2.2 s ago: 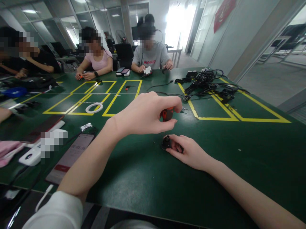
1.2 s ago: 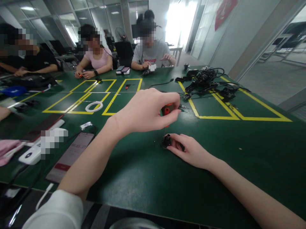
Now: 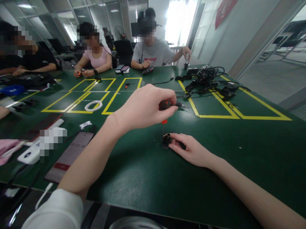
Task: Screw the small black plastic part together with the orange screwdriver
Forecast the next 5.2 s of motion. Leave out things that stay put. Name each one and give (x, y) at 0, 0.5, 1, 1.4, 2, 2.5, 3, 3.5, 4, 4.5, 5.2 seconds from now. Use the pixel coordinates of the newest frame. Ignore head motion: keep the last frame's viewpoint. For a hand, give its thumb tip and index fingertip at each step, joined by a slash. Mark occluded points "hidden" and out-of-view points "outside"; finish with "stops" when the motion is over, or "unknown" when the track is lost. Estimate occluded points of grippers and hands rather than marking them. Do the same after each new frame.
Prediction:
orange and black screwdriver: (164, 113) (166, 113) (165, 113) (167, 111) (167, 112) (167, 112) (166, 113) (167, 116) (168, 116) (170, 119) (172, 122)
left hand: (173, 108)/(170, 110) (174, 110)/(175, 107) (172, 106)/(179, 108) (173, 109)/(182, 104) (177, 108)/(184, 111) (172, 110)/(179, 113) (172, 112)/(183, 111) (170, 116)/(186, 112) (169, 114)/(187, 112) (174, 114)/(192, 109) (173, 118)/(206, 97)
right hand: (168, 145)/(163, 140) (166, 147)/(165, 140) (165, 145)/(167, 141) (168, 144)/(164, 137) (169, 142)/(160, 132) (165, 147)/(162, 139) (165, 149)/(162, 140) (166, 147)/(162, 140) (165, 149)/(163, 141) (166, 147)/(164, 136) (167, 145)/(166, 139)

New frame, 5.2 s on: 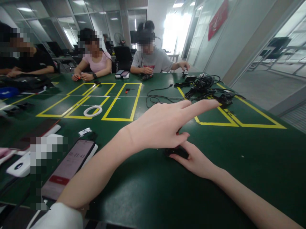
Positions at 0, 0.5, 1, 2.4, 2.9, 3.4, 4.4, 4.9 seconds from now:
orange and black screwdriver: (178, 132) (174, 130) (170, 129) (174, 128) (173, 133) (176, 135) (176, 136) (173, 130)
left hand: (179, 127)/(212, 107) (179, 132)/(209, 114) (171, 130)/(204, 115) (176, 130)/(195, 119) (171, 131)/(199, 125) (175, 138)/(205, 126) (173, 141)/(198, 133) (174, 136)/(190, 121)

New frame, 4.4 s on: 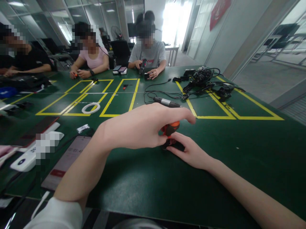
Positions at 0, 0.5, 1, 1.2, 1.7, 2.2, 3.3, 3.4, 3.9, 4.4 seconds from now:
orange and black screwdriver: (170, 129) (167, 124) (168, 122) (169, 124) (161, 123) (166, 122) (172, 124) (174, 122) stops
left hand: (166, 134)/(191, 126) (168, 129)/(184, 114) (170, 125)/(182, 111) (169, 130)/(186, 117) (162, 127)/(182, 115) (164, 126)/(181, 119) (173, 131)/(173, 128) (175, 128)/(169, 125) (180, 112)/(186, 113) (173, 116)/(192, 113)

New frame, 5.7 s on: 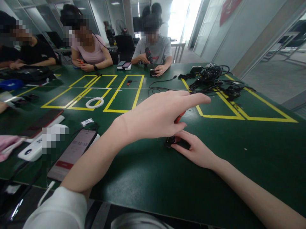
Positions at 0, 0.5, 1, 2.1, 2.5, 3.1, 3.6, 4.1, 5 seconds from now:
left hand: (179, 119)/(209, 108) (177, 116)/(210, 104) (178, 115)/(203, 107) (183, 113)/(202, 109) (183, 113)/(202, 111) (180, 114)/(202, 109) (181, 115)/(202, 111) (179, 116)/(204, 110) (180, 118)/(210, 108)

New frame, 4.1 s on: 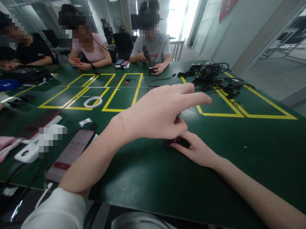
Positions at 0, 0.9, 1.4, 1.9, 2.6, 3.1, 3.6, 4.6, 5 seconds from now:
left hand: (178, 114)/(204, 108) (179, 116)/(211, 106) (184, 117)/(213, 104) (181, 117)/(210, 109) (180, 114)/(211, 107) (181, 114)/(212, 107) (179, 114)/(207, 110) (181, 113)/(200, 109) (180, 114)/(200, 111)

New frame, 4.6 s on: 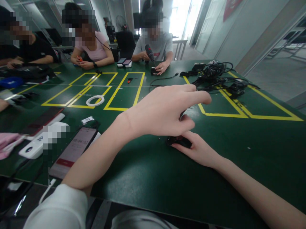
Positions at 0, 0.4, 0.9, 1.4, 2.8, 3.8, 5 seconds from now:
orange and black screwdriver: (181, 117) (182, 116) (182, 118) (187, 113) (157, 144) (153, 136) (196, 116)
small black plastic part: (172, 141) (172, 142) (172, 141) (171, 140) (178, 144) (173, 137) (171, 136)
left hand: (184, 112)/(204, 108) (183, 113)/(203, 110) (184, 112)/(204, 109) (189, 119)/(211, 115) (170, 142)/(172, 135) (161, 126)/(162, 120) (160, 145)/(170, 128)
right hand: (173, 143)/(171, 138) (173, 143)/(171, 139) (173, 141)/(170, 138) (171, 143)/(169, 137) (176, 145)/(172, 146) (170, 143)/(172, 130) (188, 123)/(188, 125)

